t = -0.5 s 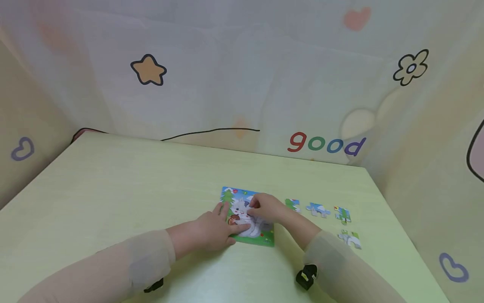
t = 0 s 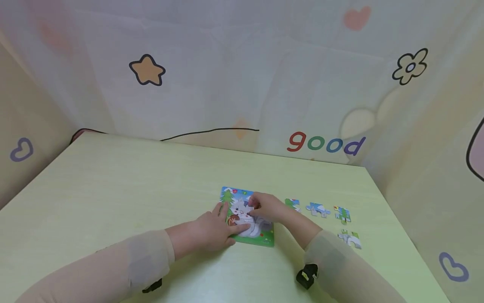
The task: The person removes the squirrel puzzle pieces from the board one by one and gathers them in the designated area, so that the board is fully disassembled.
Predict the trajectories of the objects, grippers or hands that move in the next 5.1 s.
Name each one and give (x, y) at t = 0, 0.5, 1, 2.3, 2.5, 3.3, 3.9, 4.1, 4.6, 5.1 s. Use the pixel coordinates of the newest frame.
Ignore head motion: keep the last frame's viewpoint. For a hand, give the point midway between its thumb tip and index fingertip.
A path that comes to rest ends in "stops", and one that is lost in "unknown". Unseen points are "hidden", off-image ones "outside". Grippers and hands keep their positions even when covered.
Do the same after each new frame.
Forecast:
gray squirrel face puzzle piece: (246, 212) (246, 211) (248, 212) (280, 216) (286, 217) (313, 222) (322, 230) stops
right hand: (251, 206) (248, 205) (252, 202) (282, 202) (287, 202) (312, 209) (319, 217) stops

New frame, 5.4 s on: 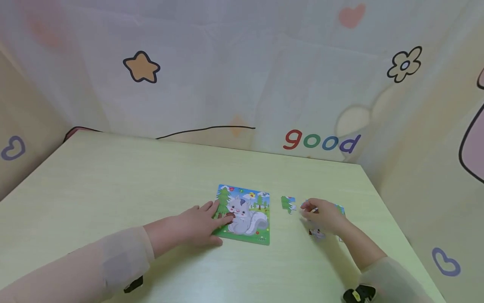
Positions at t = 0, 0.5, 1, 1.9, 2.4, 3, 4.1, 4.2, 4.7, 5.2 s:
tree and squirrel cheek puzzle piece: (226, 209) (226, 209) (226, 209) (228, 206) (239, 206) (258, 206) (278, 213) (280, 215) (288, 220) (292, 222)
right hand: (300, 208) (254, 202) (236, 203) (234, 198) (245, 197) (263, 199) (280, 203) (282, 205) (289, 210) (293, 213)

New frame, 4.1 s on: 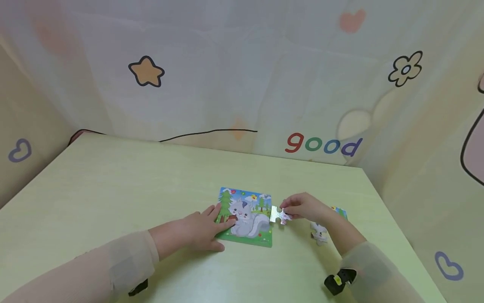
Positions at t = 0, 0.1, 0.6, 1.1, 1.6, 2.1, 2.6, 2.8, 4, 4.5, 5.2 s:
tree and squirrel cheek puzzle piece: (280, 215) (281, 217) (290, 222) (294, 224) stops
grass and tail corner puzzle piece: (261, 232) (261, 232) (261, 232) (261, 232) (261, 232) (261, 232) (261, 232) (261, 232) (261, 228) (276, 231) (310, 239)
left hand: (234, 229) (234, 229) (234, 229) (234, 229) (234, 228) (234, 228) (245, 240) stops
right hand: (282, 206) (284, 207) (291, 212) (294, 215) (293, 213) (278, 207) (260, 216) (260, 220) (262, 217) (277, 217) (309, 226)

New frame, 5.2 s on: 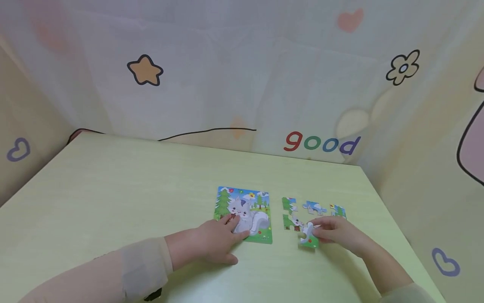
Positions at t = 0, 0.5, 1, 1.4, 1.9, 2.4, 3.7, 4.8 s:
grass and tail corner puzzle piece: (309, 237) (325, 241) (340, 248) (350, 257) (355, 259) (356, 260) stops
right hand: (307, 224) (323, 229) (335, 234) (343, 242) (350, 245) (349, 245) (251, 216) (251, 222)

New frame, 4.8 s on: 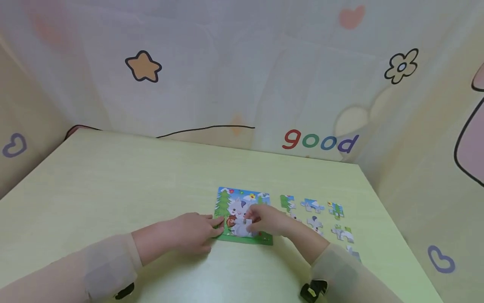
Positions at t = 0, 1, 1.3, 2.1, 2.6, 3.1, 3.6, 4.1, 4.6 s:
gray squirrel body puzzle piece: (243, 229) (279, 227) (288, 230) (320, 242) (322, 247) (321, 251) (320, 253) (320, 253) hidden
right hand: (250, 220) (283, 216) (293, 218) (322, 231) (322, 235) (322, 239) (320, 235) (292, 222) (255, 220)

